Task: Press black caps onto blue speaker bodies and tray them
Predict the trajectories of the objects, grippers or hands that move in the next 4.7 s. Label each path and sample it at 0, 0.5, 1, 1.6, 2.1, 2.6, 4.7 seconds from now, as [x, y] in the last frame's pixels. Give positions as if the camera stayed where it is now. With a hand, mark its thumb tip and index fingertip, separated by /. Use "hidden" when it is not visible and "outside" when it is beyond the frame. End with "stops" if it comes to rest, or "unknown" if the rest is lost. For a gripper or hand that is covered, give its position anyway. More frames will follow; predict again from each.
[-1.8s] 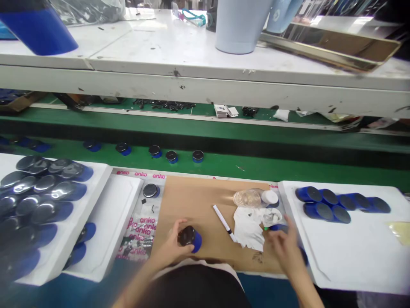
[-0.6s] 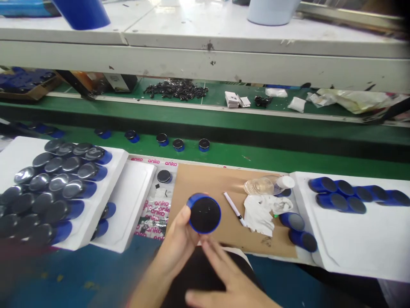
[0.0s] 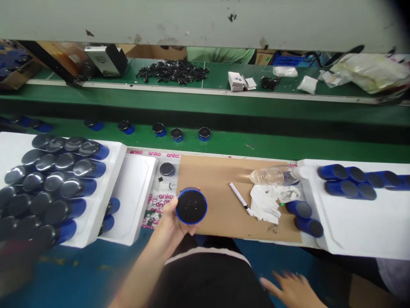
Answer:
blue speaker with black cap: [192, 206] [228, 251] [242, 248] [240, 268] [243, 276] [242, 276] [239, 279]
left hand: [180, 192]/[201, 193] [205, 227]/[233, 225] [212, 245]/[206, 207] [228, 275]/[226, 206] outside/[236, 233] outside/[235, 237] unknown

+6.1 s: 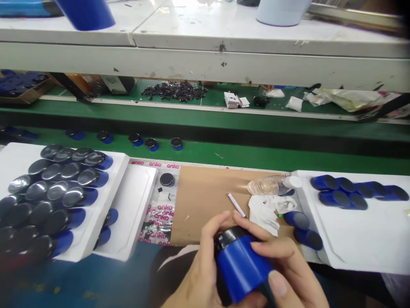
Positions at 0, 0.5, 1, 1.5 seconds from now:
blue speaker with black cap: [242, 264] [235, 264] [236, 249] [244, 239]
left hand: outside/[228, 215] [243, 271]/[232, 226] [232, 244]/[231, 207] [245, 246]/[242, 216]

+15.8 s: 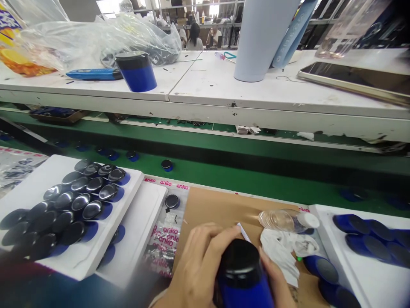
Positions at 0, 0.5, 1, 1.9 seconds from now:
blue speaker with black cap: [244, 277] [214, 224] [225, 176] [207, 170]
blue speaker with black cap: [79, 232] [79, 232] [78, 231] [192, 255]
left hand: [239, 274]/[244, 231] [215, 239]/[200, 199] [90, 226]/[77, 223] [165, 263]/[200, 224]

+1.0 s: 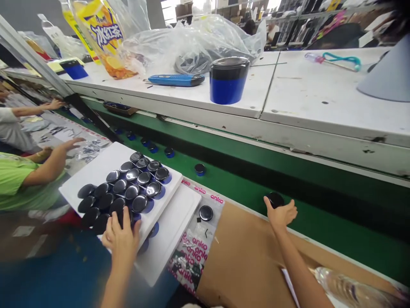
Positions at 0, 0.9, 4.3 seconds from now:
blue speaker with black cap: [275, 202] [298, 215] [298, 215]
blue speaker with black cap: [129, 221] outside outside
left hand: [137, 216]/[127, 208] outside/[271, 280] outside/[306, 287]
right hand: [271, 196]/[281, 191] [275, 279]/[260, 250] [309, 304]/outside

